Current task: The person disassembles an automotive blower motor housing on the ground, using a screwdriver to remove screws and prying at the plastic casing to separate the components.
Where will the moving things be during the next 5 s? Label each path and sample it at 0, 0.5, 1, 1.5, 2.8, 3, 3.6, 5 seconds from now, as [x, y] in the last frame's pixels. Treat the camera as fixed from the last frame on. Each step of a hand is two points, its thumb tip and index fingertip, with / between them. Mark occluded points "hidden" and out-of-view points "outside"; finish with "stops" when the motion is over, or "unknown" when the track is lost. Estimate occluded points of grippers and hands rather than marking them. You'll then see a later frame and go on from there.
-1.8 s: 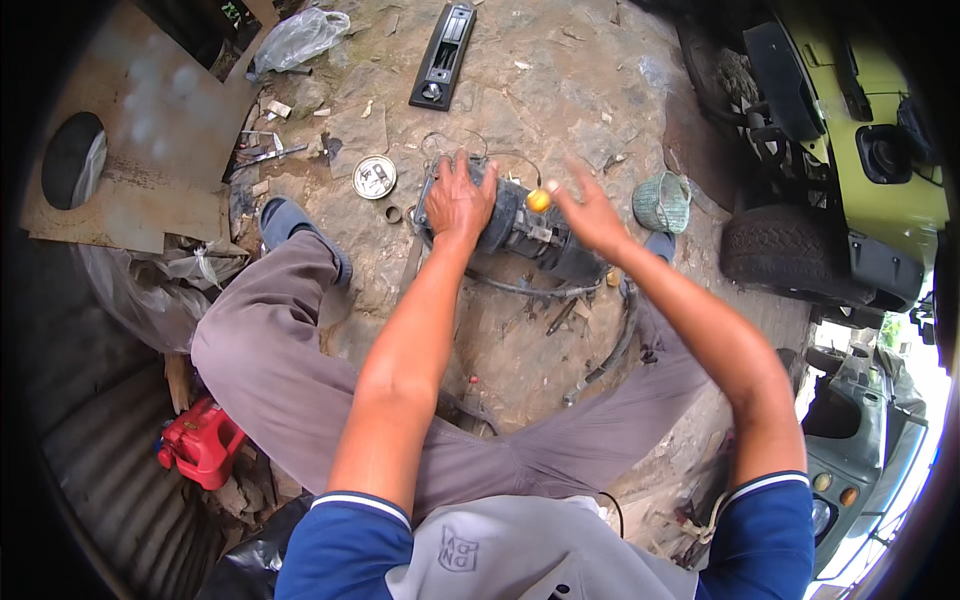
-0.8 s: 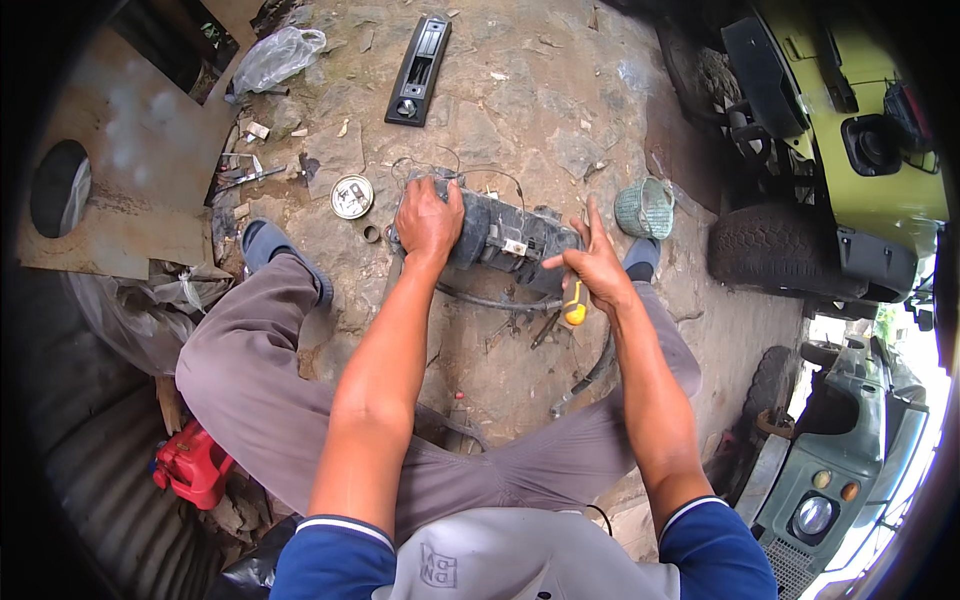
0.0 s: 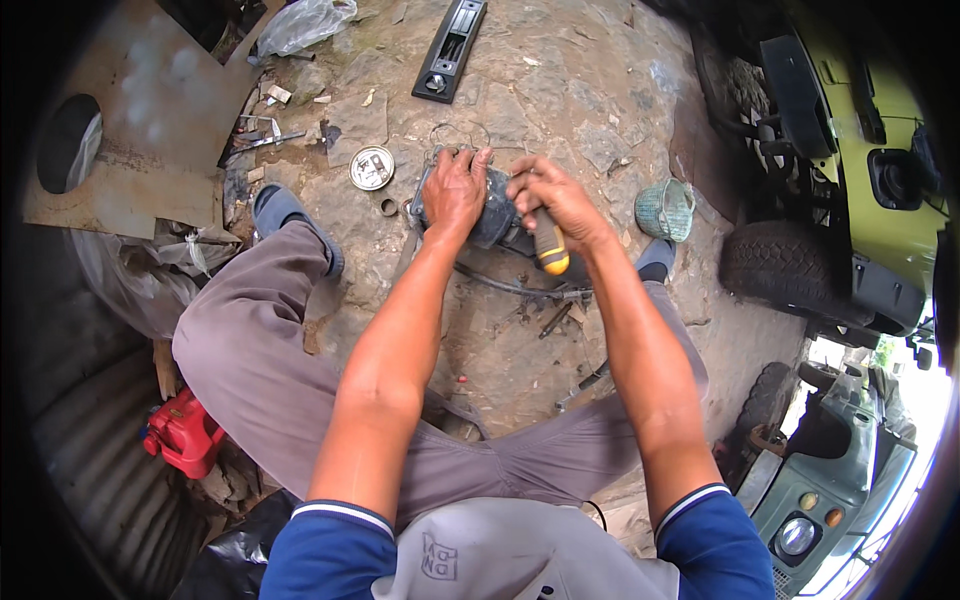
yellow-handled screwdriver: [546, 232] [496, 291] [600, 196] [595, 211] [590, 188] [593, 186] [593, 192] [598, 181]
black blower motor housing with hose: [507, 219] [538, 226] [524, 225] [521, 225] [518, 226] [517, 225] [516, 224] [535, 225]
right hand: [523, 186]/[509, 172] [477, 248]/[471, 216] [618, 216]/[621, 212] [607, 207]/[617, 209] [591, 185]/[620, 184] [597, 194]/[610, 170] [601, 185]/[617, 174] [593, 188]/[607, 170]

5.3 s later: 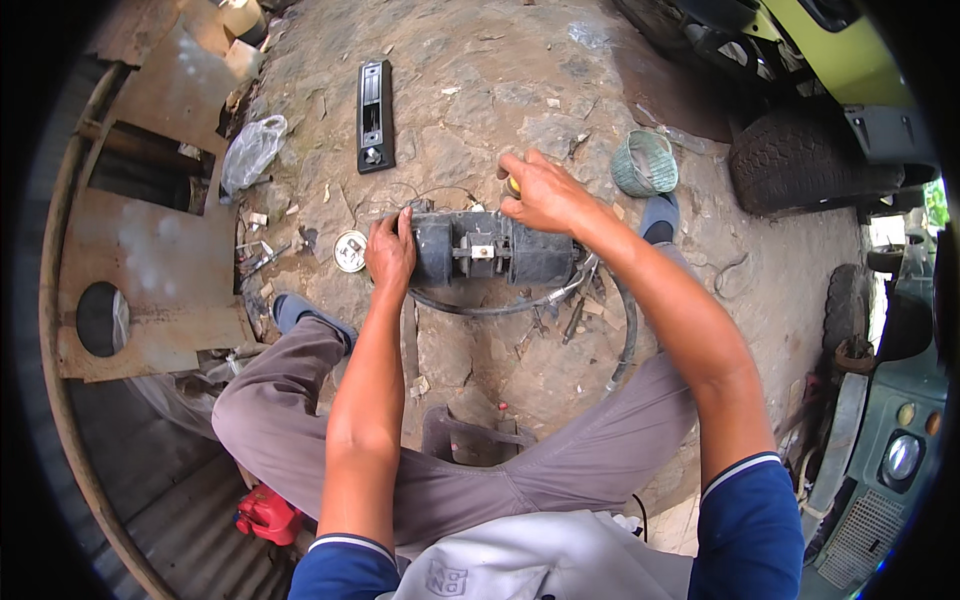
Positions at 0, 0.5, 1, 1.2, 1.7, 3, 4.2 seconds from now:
yellow-handled screwdriver: [511, 186] [519, 200] [508, 189] [508, 184] hidden [529, 196] [530, 207]
left hand: [408, 210]/[396, 217] [457, 187]/[436, 183] [486, 214]/[486, 208] [494, 213]/[488, 211] [491, 210]/[488, 215] [350, 255]/[349, 260] [339, 247]/[350, 259]
right hand: [499, 193]/[516, 173] [510, 204]/[527, 193] [504, 196]/[510, 182] [503, 192]/[518, 180] [527, 203]/[523, 191] [545, 206]/[557, 201] [538, 223]/[553, 215]

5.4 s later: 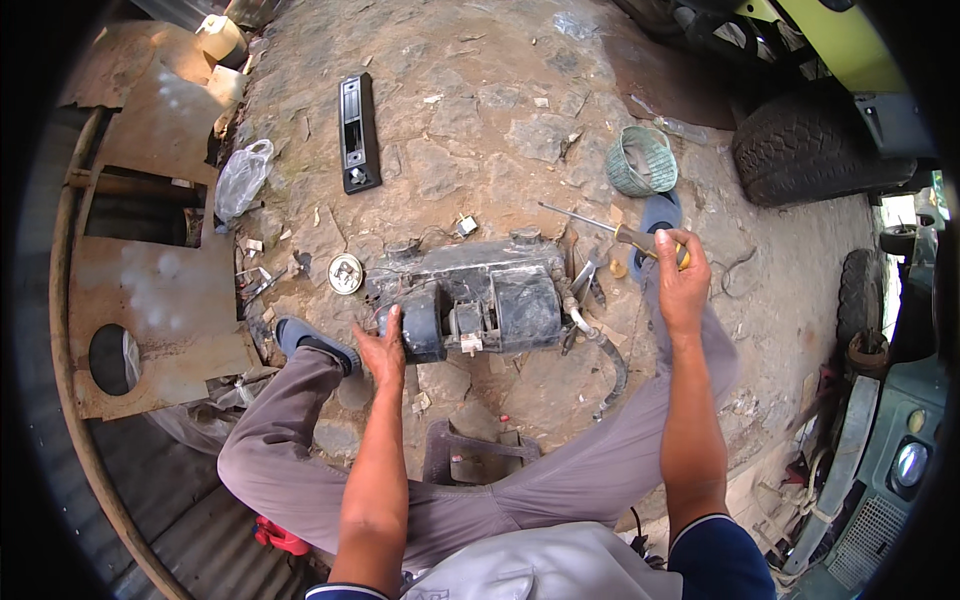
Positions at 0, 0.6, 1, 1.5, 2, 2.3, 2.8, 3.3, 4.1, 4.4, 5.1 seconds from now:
yellow-handled screwdriver: [624, 234] [626, 247] [637, 279] [613, 263] [606, 264] [604, 268] [605, 267] [606, 265] [592, 266] [573, 277] [587, 237]
left hand: [396, 307]/[351, 316] [390, 309]/[369, 316] [391, 285]/[367, 295] [384, 276]/[361, 287] [381, 274]/[358, 286] [384, 274]/[360, 288] [382, 274]/[362, 284] [383, 274]/[359, 285] [388, 276]/[367, 286] [392, 272]/[365, 286] [398, 273]/[374, 286]
right hand: [662, 234]/[664, 235] [626, 231]/[636, 240] [622, 263]/[639, 269] [597, 250]/[617, 260] [592, 252]/[609, 257] [590, 257]/[609, 260] [590, 258]/[610, 263] [589, 256]/[609, 259] [581, 261]/[608, 270] [574, 293]/[585, 269] [584, 222]/[608, 223]

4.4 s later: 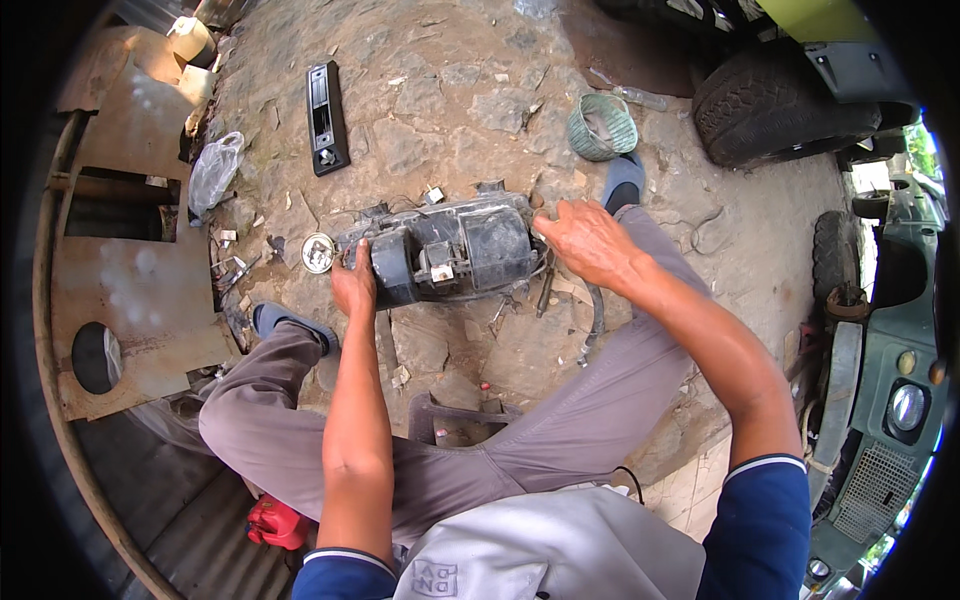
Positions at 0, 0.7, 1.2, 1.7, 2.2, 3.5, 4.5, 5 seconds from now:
yellow-handled screwdriver: [540, 222] [551, 186] [539, 190] [535, 182] hidden [525, 182] [541, 144] [540, 165]
black blower motor housing with hose: [442, 250] [444, 252] [440, 247] [435, 244] [401, 232] [425, 233] [437, 233] [440, 236]
left hand: [365, 240]/[339, 260] [372, 241]/[348, 259] [364, 236]/[339, 255] [357, 230]/[335, 249] [338, 204]/[324, 230] [347, 213]/[328, 242] [358, 214]/[339, 242] [357, 217]/[337, 238]
right hand: [542, 237]/[552, 214] [546, 169]/[571, 173] [540, 198]/[552, 195] [534, 177]/[539, 159] [510, 165]/[499, 158] [534, 157]/[529, 147] [531, 145]/[555, 128] [547, 224]/[555, 218]

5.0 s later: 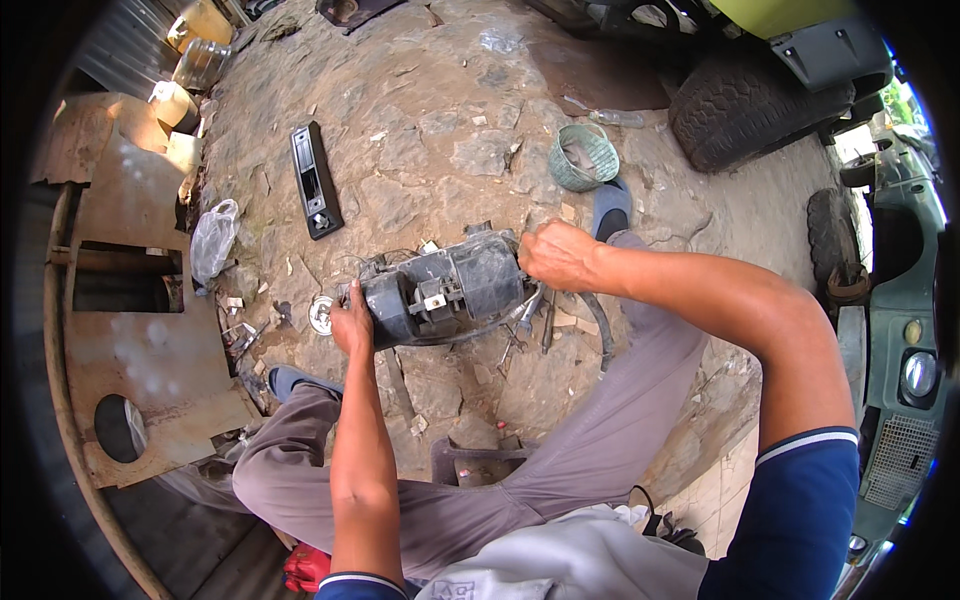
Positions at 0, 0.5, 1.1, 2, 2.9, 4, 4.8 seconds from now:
yellow-handled screwdriver: [524, 213] [525, 234] [517, 232] [520, 223] [511, 220] [520, 204] [527, 191]
left hand: [356, 281]/[340, 302] [361, 289]/[350, 307] [361, 289]/[349, 307] [359, 288]/[347, 306] [432, 239]/[426, 235] [496, 246]/[503, 243] [493, 244]/[502, 242]
right hand: [538, 271]/[544, 263] [542, 248]/[548, 242] [516, 237]/[531, 218] [518, 230]/[527, 210] [506, 228]/[521, 207] [520, 199]/[535, 190] [525, 195]/[530, 184]

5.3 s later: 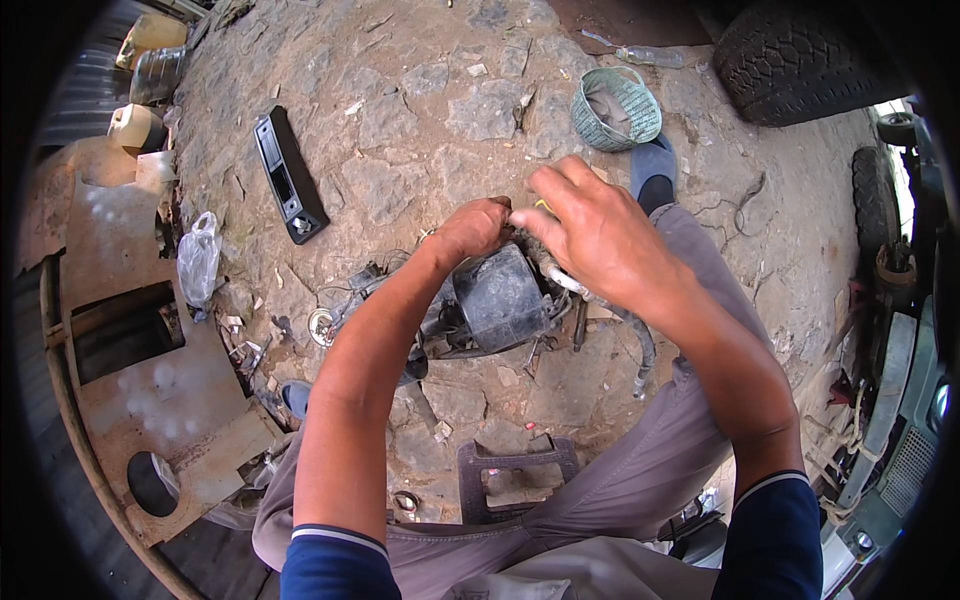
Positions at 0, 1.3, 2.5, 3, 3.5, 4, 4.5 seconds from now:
yellow-handled screwdriver: [538, 207] hidden [610, 357] [610, 351] [607, 348] [574, 325] [541, 304]
left hand: [510, 236]/[517, 229] [514, 231]/[511, 225] [562, 176]/[540, 177] [560, 176]/[540, 176] [545, 174]/[533, 171] [300, 318]/[298, 324] [341, 326]/[336, 324]
right hand: [542, 224]/[543, 198] [501, 340]/[505, 279] [521, 347]/[503, 290] [513, 345]/[500, 294] [505, 346]/[501, 288] [512, 326]/[512, 262] [510, 316]/[517, 252]

